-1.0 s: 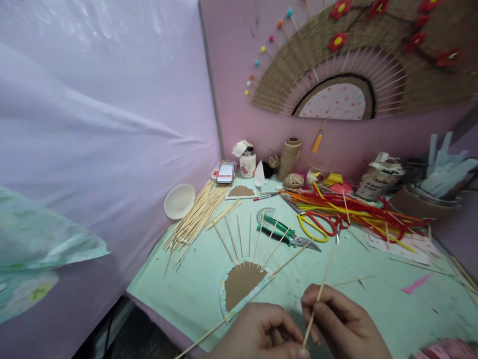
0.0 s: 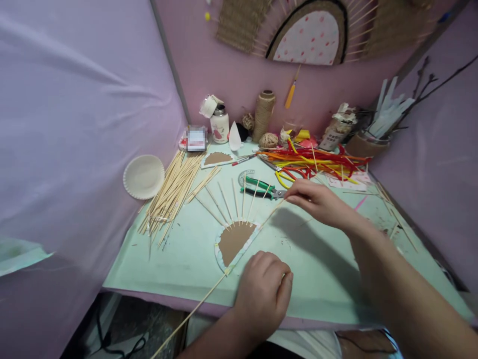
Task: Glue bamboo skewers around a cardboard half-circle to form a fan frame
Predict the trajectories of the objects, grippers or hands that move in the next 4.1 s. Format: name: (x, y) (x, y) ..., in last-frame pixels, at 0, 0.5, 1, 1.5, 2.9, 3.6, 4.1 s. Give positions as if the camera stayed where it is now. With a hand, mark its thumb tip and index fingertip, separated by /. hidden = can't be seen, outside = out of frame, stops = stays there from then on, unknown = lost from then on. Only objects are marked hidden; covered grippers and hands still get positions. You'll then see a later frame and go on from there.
bamboo skewer: (285, 199) (262, 210) (265, 208) (283, 228) (263, 212) stops
left hand: (289, 276)/(291, 283) (275, 264)/(280, 257) (281, 263)/(279, 259) (269, 263)/(269, 267) (275, 265)/(281, 262) stops
right hand: (287, 198)/(287, 204) (261, 207)/(265, 209) (262, 202)/(267, 207) (275, 243)/(285, 245) (264, 205)/(263, 210) stops

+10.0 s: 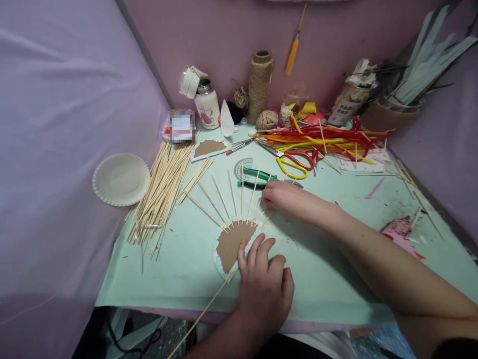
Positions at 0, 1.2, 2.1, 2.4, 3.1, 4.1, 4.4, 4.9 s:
bamboo skewer: (265, 209) (265, 210) (266, 210) (266, 210) (266, 210) (266, 208) (270, 203) (274, 203)
left hand: (282, 267)/(286, 264) (281, 267)/(286, 265) (280, 266)/(286, 264) (280, 266)/(286, 263) (281, 266)/(287, 264) (284, 270)/(289, 268) (253, 267)/(247, 246) (240, 256)/(222, 232)
right hand: (267, 204)/(268, 206) (267, 203)/(268, 206) (267, 203)/(268, 205) (267, 203)/(268, 206) (267, 203)/(267, 205) (267, 203)/(266, 203) (281, 185)/(279, 183) (303, 169)/(303, 171)

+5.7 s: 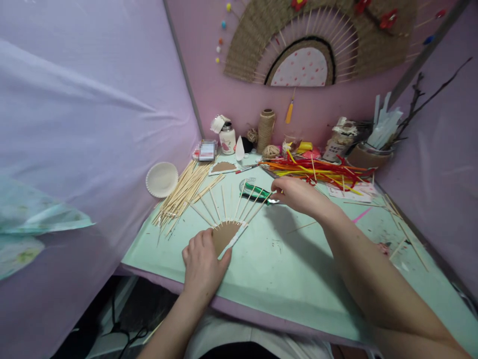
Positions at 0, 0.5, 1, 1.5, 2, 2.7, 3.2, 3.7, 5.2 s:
bamboo skewer: (258, 206) (251, 208) (248, 211) (246, 214) (247, 211) (244, 212) (243, 212) (244, 213) (244, 216)
left hand: (223, 246)/(213, 232) (243, 255)/(236, 235) (260, 261)/(252, 241) (261, 261)/(252, 242) stops
right hand: (273, 194)/(274, 195) (258, 206)/(256, 207) (246, 213)/(244, 216) (245, 215)/(244, 219) (250, 207)/(249, 209) (247, 215)/(247, 210) (245, 217)/(245, 212) stops

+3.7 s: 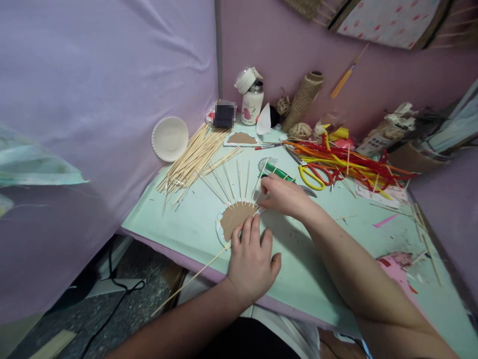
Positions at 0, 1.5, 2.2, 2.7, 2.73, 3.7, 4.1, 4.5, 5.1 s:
bamboo skewer: (262, 195) (261, 199) (272, 192) stops
left hand: (276, 250)/(269, 229) (276, 250)/(269, 231) (276, 250)/(269, 231) (277, 256)/(280, 252) (278, 256)/(279, 254) stops
right hand: (264, 201)/(264, 194) (263, 201)/(262, 195) (271, 182)/(277, 180) (289, 207)/(295, 215) (286, 209)/(293, 217) (275, 218)/(272, 205) (277, 212)/(274, 199) (277, 205)/(273, 194) (275, 203)/(271, 191)

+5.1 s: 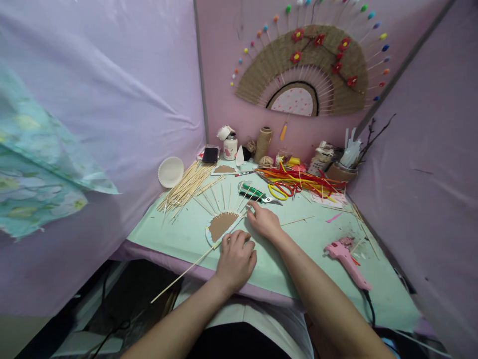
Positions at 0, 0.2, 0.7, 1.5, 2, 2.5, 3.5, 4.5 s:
left hand: (254, 249)/(254, 249) (253, 248)/(254, 249) (253, 249)/(254, 249) (251, 248)/(252, 245) (251, 248)/(251, 240) stops
right hand: (250, 211)/(248, 204) (249, 211)/(248, 203) (249, 214)/(243, 211) (244, 218)/(238, 216) stops

